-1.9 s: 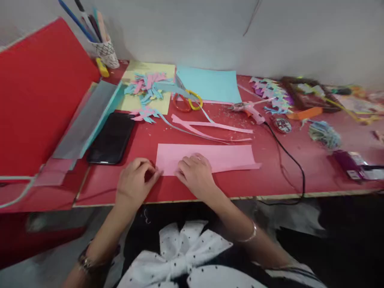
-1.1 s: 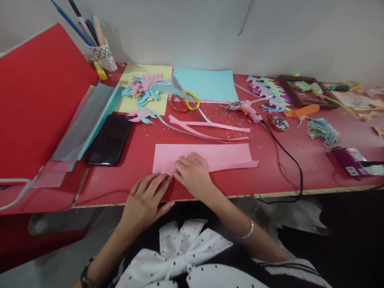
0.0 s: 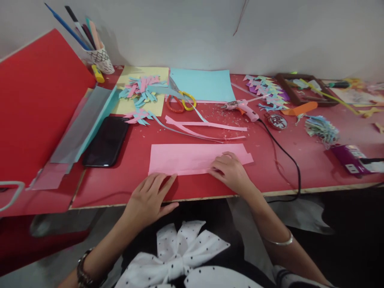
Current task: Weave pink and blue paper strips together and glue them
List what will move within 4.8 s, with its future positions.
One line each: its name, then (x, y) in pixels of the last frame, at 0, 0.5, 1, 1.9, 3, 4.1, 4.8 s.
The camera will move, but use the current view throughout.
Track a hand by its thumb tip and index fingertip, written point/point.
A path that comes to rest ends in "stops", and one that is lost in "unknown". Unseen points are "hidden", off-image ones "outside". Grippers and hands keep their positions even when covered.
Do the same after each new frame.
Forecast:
wide pink paper sheet: (199, 158) (200, 157) (199, 157) (179, 162) stops
left hand: (177, 198)/(174, 176) (185, 197)/(183, 174) (190, 195)/(185, 170) (192, 175)/(180, 181) (153, 178)/(143, 184) (183, 180)/(186, 176) (187, 176)/(186, 175)
right hand: (207, 168)/(212, 173) (231, 167)/(233, 175) (235, 166)/(239, 174) (218, 171)/(224, 177) (226, 166)/(232, 175) (191, 172)/(195, 176) (211, 170)/(214, 174)

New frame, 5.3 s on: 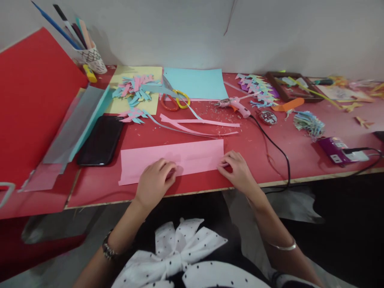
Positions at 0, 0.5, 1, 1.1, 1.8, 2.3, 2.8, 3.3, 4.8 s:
wide pink paper sheet: (173, 158) (175, 160) (176, 157) (175, 157) (175, 159) (177, 157) (177, 159) (171, 169) (197, 162)
left hand: (172, 172)/(174, 172) (157, 172)/(157, 173) (163, 170)/(161, 170) (164, 170)/(160, 170) (164, 171)/(159, 172) (163, 174)/(176, 169) (182, 166)/(181, 170) (174, 164)/(169, 171) (99, 147)/(101, 158)
right hand: (219, 164)/(221, 169) (236, 159)/(233, 161) (168, 174)/(171, 168) (174, 173)/(175, 169) (220, 167)/(220, 168) (205, 170)/(202, 165) (192, 165)/(189, 169) (212, 159)/(211, 166) (219, 148)/(222, 155)

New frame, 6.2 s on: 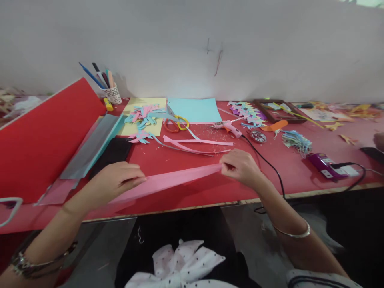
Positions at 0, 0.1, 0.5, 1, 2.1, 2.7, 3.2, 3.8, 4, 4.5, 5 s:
wide pink paper sheet: (171, 180) (158, 180) (180, 176) (179, 177) (181, 174) (180, 172) (180, 171) (175, 182) (175, 175) (197, 176) (206, 179)
left hand: (145, 178)/(136, 185) (141, 175)/(135, 181) (166, 186)/(173, 189) (165, 190)/(160, 194) (167, 201)/(171, 185) (169, 207)/(167, 184) (149, 215)/(141, 186) (140, 210)/(143, 204) (151, 216)/(159, 208) (191, 209)/(200, 191) (170, 173)/(164, 185)
right hand: (228, 163)/(228, 170) (238, 158)/(235, 164) (190, 193)/(187, 187) (185, 184)/(188, 189) (225, 179)/(224, 182) (179, 206)/(180, 184) (222, 191)/(221, 175) (218, 174)/(213, 180) (215, 158)/(209, 159) (186, 147)/(182, 147) (174, 172)/(173, 174)

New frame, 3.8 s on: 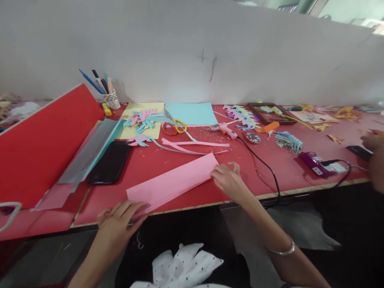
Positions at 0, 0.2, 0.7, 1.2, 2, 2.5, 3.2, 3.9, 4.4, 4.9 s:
wide pink paper sheet: (174, 183) (175, 176) (196, 177) (204, 179) (176, 190) (180, 184) (182, 191) (196, 187) (200, 181) (199, 182)
left hand: (141, 212)/(143, 207) (151, 217)/(159, 210) (191, 208)/(199, 190) (169, 174)/(164, 187) unknown
right hand: (216, 174)/(211, 180) (212, 158)/(207, 160) (185, 148)/(180, 149) (173, 173)/(172, 175) (217, 167)/(219, 170) (196, 172)/(191, 166) (181, 172)/(188, 178) (199, 174)/(197, 168) (170, 174)/(168, 174) (157, 176)/(159, 172)

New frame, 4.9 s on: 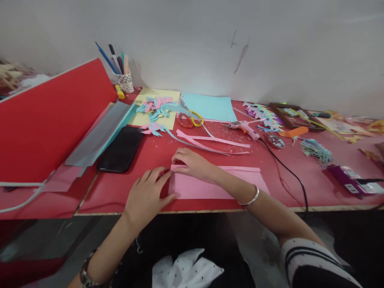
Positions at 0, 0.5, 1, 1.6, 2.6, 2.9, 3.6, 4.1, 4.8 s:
left hand: (175, 190)/(170, 173) (176, 190)/(169, 170) (176, 191)/(170, 169) (175, 183)/(171, 168) (175, 183)/(171, 166) (174, 183)/(170, 166) (172, 182)/(175, 166) (181, 182)/(175, 166) (181, 183)/(180, 166)
right hand: (171, 170)/(172, 167) (177, 165)/(171, 165) (173, 168)/(175, 168) (170, 161)/(176, 167) (177, 162)/(182, 166) (176, 160)/(182, 166) (177, 160)/(184, 166) (182, 155)/(188, 162) (185, 160)/(188, 164)

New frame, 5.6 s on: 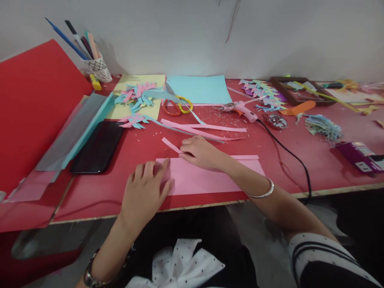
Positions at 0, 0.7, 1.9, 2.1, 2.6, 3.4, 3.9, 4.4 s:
wide pink paper sheet: (208, 176) (207, 176) (206, 175) (201, 176) (192, 181) (189, 183) stops
narrow pink paper strip: (208, 158) (207, 156) (209, 156) (204, 157) (197, 161) (201, 157) (202, 157) (206, 150)
left hand: (167, 178)/(166, 160) (167, 178)/(166, 160) (163, 178)/(160, 162) (157, 177)/(157, 161) (191, 186)/(192, 165) (188, 187)/(188, 167) stops
right hand: (179, 154)/(186, 160) (189, 145)/(196, 149) (198, 155)/(208, 154) (201, 154)/(207, 162) (193, 160)/(197, 162) (198, 151)/(207, 158) (199, 158)/(206, 164) (201, 150)/(212, 154)

